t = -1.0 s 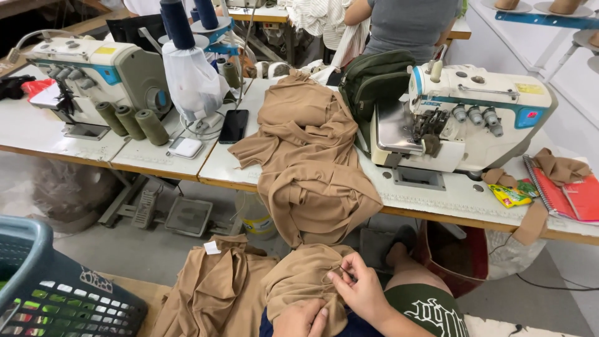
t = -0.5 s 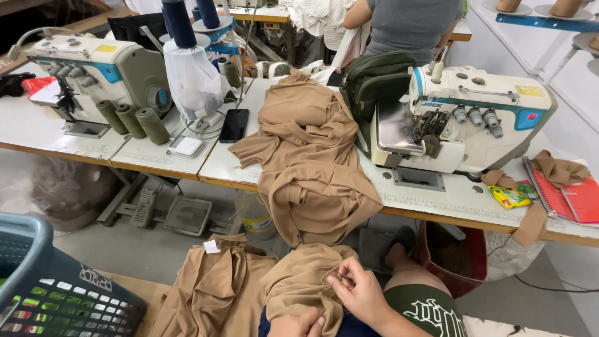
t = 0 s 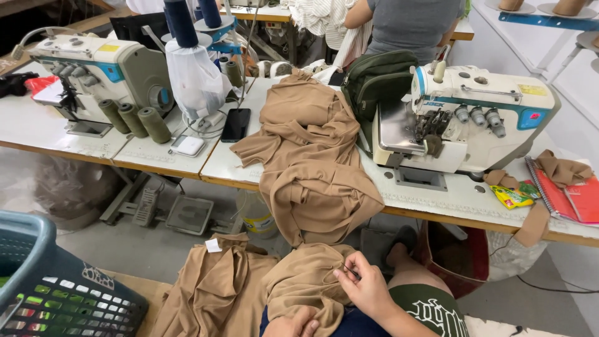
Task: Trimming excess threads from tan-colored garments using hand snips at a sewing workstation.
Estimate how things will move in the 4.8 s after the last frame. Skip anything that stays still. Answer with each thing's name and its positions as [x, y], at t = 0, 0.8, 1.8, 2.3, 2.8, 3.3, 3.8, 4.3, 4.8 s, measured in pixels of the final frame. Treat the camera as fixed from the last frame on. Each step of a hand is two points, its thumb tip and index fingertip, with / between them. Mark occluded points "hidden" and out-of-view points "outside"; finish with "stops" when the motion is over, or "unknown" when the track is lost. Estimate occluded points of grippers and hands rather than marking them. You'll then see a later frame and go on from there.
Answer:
tan garment: [306, 283] [308, 283] [315, 279] [305, 281] [305, 282] [306, 287] [315, 275] [313, 271] [315, 279]
black thread snips: [354, 274] [358, 268] [357, 298] [357, 275] [362, 268] [367, 262] [384, 242] [354, 256] [380, 245]
left hand: [317, 319]/[311, 318] [311, 319]/[306, 315] [295, 297]/[304, 290] [335, 312]/[336, 307] [323, 312]/[316, 308] [316, 318]/[308, 328] [312, 301]/[302, 305] [332, 292]/[331, 289] [286, 313]/[283, 313]
right hand: [336, 272]/[348, 273] [340, 267]/[352, 269] [338, 306]/[339, 313] [336, 279]/[329, 287] [341, 268]/[333, 275] [346, 264]/[340, 270] [356, 248]/[355, 249] [339, 255]/[353, 266] [360, 238]/[365, 250]

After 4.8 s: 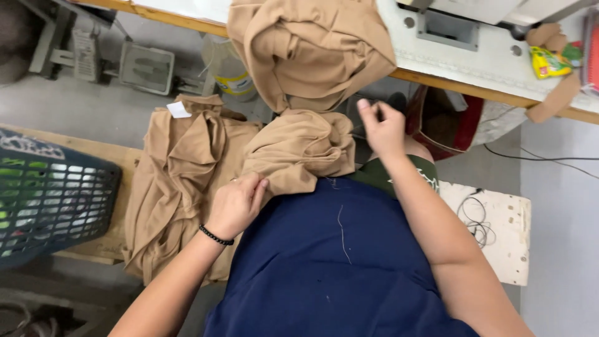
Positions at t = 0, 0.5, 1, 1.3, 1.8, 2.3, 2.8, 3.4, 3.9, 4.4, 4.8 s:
tan garment: [299, 150] [296, 145] [300, 148] [294, 145] [286, 141] [295, 136] stops
black thread snips: [379, 113] [343, 149] [331, 147] [324, 145] [338, 132] [316, 158] [314, 160] [315, 154] [332, 155] [313, 167] [318, 144]
left hand: [268, 183]/[265, 182] [289, 180]/[282, 171] [290, 175]/[279, 158] [296, 173]/[288, 151] [286, 158]/[288, 158] [297, 154]/[300, 149] [292, 151]/[299, 146] [299, 155]/[300, 151] [305, 163]/[303, 158] [309, 165]/[307, 163] [299, 164]/[299, 162]
right hand: [357, 105]/[360, 118] [328, 152]/[323, 153] [544, 3]/outside [301, 162]/[319, 152] [303, 150]/[327, 144] [308, 158]/[303, 151] [306, 158]/[300, 149] [311, 156]/[310, 164] [314, 160]/[313, 147] [312, 163]/[316, 160] [313, 159]/[317, 160]

